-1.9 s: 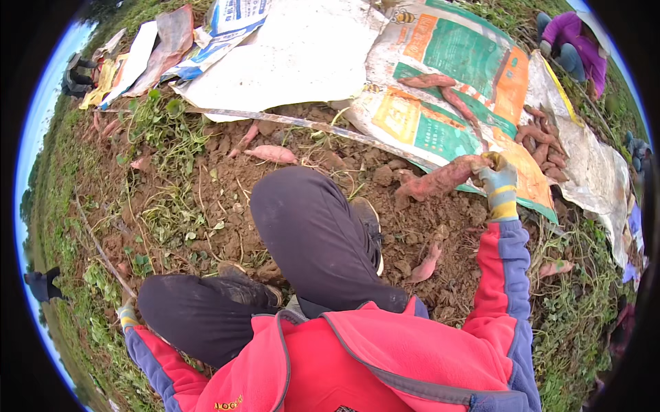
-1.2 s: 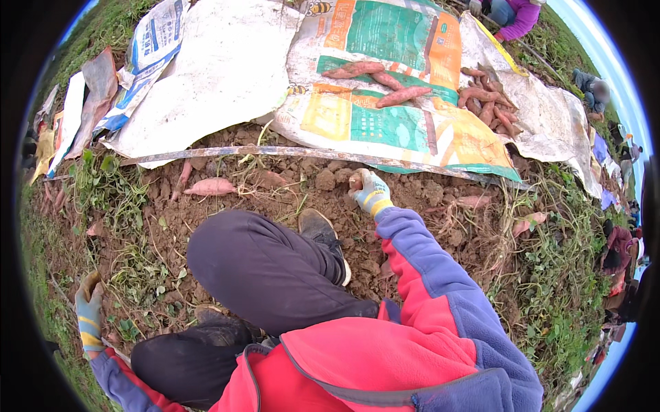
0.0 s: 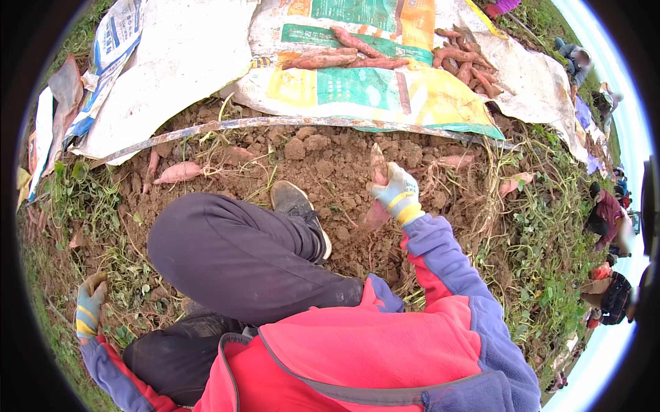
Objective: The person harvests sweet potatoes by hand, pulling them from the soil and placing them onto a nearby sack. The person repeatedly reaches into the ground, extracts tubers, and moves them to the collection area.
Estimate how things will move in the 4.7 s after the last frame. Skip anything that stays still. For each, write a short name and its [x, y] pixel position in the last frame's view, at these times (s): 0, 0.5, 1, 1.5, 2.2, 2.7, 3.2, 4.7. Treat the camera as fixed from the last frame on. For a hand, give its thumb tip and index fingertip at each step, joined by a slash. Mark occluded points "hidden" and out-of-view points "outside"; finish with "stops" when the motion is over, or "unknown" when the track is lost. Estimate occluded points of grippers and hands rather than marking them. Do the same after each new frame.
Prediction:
curved pink sweet potato: [378, 191] [334, 38] [327, 39] stops
bunch of sweet potatoes with roots: hidden hidden hidden hidden [418, 174] [394, 186] [378, 181] [339, 151]
left hand: [103, 285]/[105, 276] [110, 294]/[111, 287] [111, 306]/[112, 298] [112, 307]/[113, 300] [110, 305]/[111, 296] [105, 302]/[105, 293] [117, 203]/[120, 166] [352, 122]/[342, 104]
right hand: [370, 185]/[386, 170] [361, 153]/[363, 145] [349, 212]/[356, 201] [362, 165]/[371, 148] [414, 174]/[423, 155] [406, 206]/[408, 198] [418, 196]/[408, 183] [387, 149]/[379, 129]

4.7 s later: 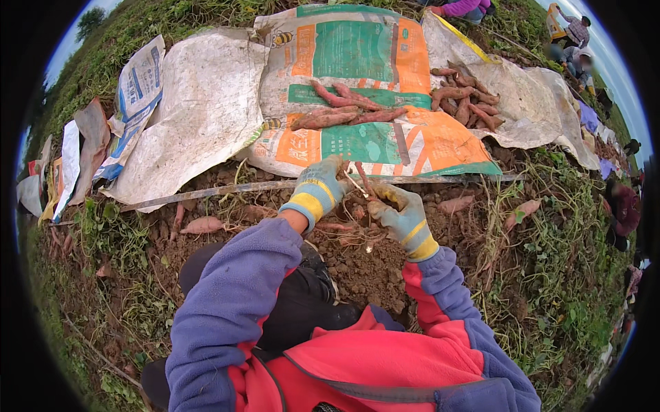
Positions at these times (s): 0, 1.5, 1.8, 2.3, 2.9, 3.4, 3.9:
bunch of sweet potatoes with roots: [349, 206] [319, 213] [307, 167] [288, 84] [323, 108] stops
slender pointed sweet potato: hidden hidden [352, 213] [348, 209] [346, 217] [355, 108] [355, 108]
thick mud-covered sweet potato: [259, 212] [259, 212] [259, 212] [259, 212] [259, 212] [268, 218] [276, 223]
left hand: [348, 184]/[339, 167] [335, 198]/[331, 187] [276, 174]/[269, 166] [271, 64]/[267, 65] [217, 215]/[217, 209] [270, 216]/[268, 206] [265, 226]/[257, 219]
right hand: [374, 208]/[368, 190] [351, 215]/[353, 208] [385, 272]/[387, 263] [359, 222]/[368, 206] [361, 216]/[359, 211] [324, 201]/[311, 208] [312, 218]/[306, 220]

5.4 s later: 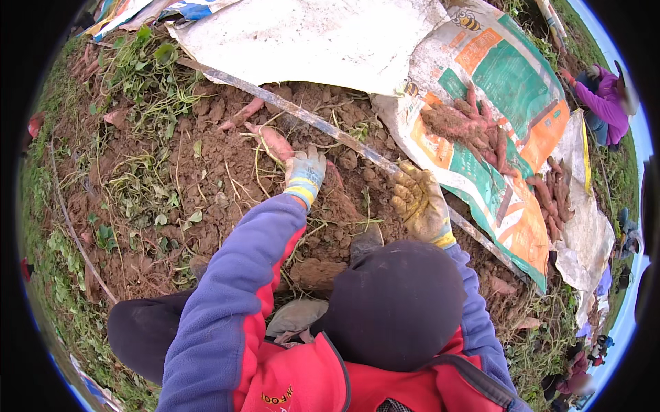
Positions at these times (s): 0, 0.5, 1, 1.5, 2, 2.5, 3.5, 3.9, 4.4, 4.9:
short dirt-covered sweet potato: hidden hidden [321, 202] [321, 202] [321, 202] [321, 202] [354, 158] [413, 160] [466, 163] [466, 163]
large long pink sweet potato: hidden [320, 185] [308, 220] [311, 216] [313, 213] [314, 216] [314, 216] [314, 216] [306, 214] [376, 161]
left hand: [316, 167]/[316, 156] [286, 194]/[289, 186] [277, 222]/[282, 202] [321, 220]/[319, 210] [313, 239]/[313, 234] [300, 204]/[292, 190] [319, 193]/[320, 188] [310, 209]/[300, 181] [282, 232]/[274, 221] [332, 218]/[341, 170]
right hand: [430, 174]/[407, 167] [418, 197]/[395, 187] [398, 199]/[377, 193] [366, 213]/[350, 210] [334, 229]/[326, 214] [394, 169]/[368, 166] [336, 190]/[358, 141] [482, 145]/[460, 125] [339, 229]/[323, 235] [361, 168]/[346, 162]

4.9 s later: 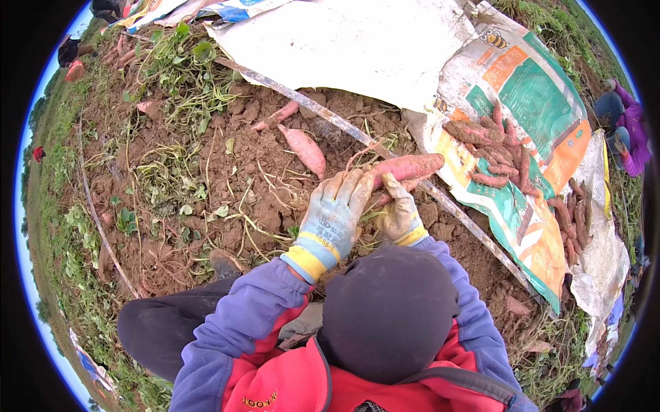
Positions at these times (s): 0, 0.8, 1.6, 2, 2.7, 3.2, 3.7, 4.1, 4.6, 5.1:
large long pink sweet potato: [402, 169] [413, 169] [395, 177] [395, 169] [485, 132] hidden hidden hidden hidden hidden
narrow brownish sweet potato: [397, 192] [387, 203] [383, 206] [377, 216] [380, 202] [373, 192] [420, 137] [439, 106] stops
plump pink sweet potato: [304, 149] [304, 149] [304, 149] [304, 149] [304, 149] [304, 149] [304, 149] [304, 149] [289, 156] [406, 165]
left hand: [356, 223]/[368, 176] [330, 212]/[328, 198] [363, 226]/[369, 190] [346, 251]/[344, 244] [352, 231]/[361, 224] [371, 236]/[362, 227] [343, 237]/[342, 229] [324, 236]/[319, 220] [307, 165]/[301, 169] [329, 163]/[329, 151]
right hand: [387, 176]/[373, 170] [380, 192]/[376, 173] [420, 176]/[401, 167] [384, 186]/[377, 175] [471, 144]/[456, 135] [381, 182]/[365, 176] [408, 159]/[422, 145] [456, 166]/[442, 160] [389, 185]/[381, 183] [423, 170]/[408, 158]

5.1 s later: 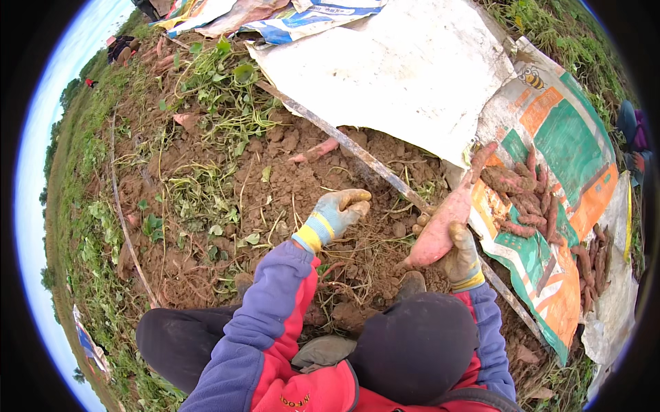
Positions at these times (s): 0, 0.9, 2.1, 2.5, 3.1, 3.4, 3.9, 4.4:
thin pink sweet potato: [316, 150] [343, 242] [308, 194] [340, 229] [497, 172] hidden hidden hidden
smooth red sweet potato: hidden hidden hidden hidden [322, 185] [315, 188] [320, 246] [355, 296]
left hand: [365, 210]/[366, 195] [323, 255]/[331, 245] [322, 242]/[334, 233] [369, 279]/[383, 270] [309, 167]/[316, 154] [289, 181]/[290, 174] [298, 264]/[294, 247] [302, 298]/[302, 289]
right hand: [457, 229]/[443, 212] [374, 261]/[370, 224] [369, 240]/[356, 240] [349, 257]/[347, 254] [506, 203]/[478, 178] [417, 223]/[394, 213] [348, 282]/[343, 237] [362, 290]/[342, 279]

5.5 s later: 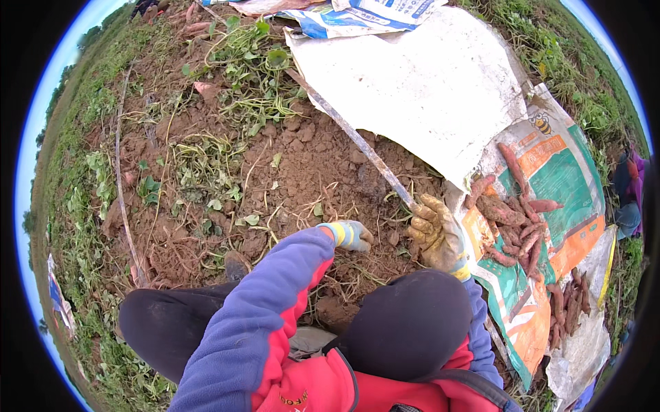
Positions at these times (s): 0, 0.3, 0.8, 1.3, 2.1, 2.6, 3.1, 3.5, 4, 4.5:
tangle of leafy vines: hidden hidden [160, 394] [160, 394] [154, 362] [171, 367] [155, 345] [155, 345] [155, 345] hidden
bent pink sweet potato: hidden hidden hidden hidden [134, 306] [134, 306] [134, 306] [113, 295] [86, 278] hidden
left hand: [367, 249]/[371, 242] [242, 198]/[242, 181] [116, 361]/[110, 349] [99, 298]/[99, 293] [206, 320]/[202, 325] [224, 347]/[223, 353] [124, 268]/[123, 269] [170, 290]/[166, 286] [93, 298]/[87, 299] [121, 248]/[113, 242]
right hand: [449, 210]/[428, 198] [478, 208]/[450, 187] [178, 281]/[187, 213] [132, 314]/[145, 268] [146, 223]/[164, 204] [134, 306]/[138, 296] [128, 292]/[134, 283] [138, 291]/[140, 279] [115, 286]/[133, 278] [304, 18]/[276, 33]

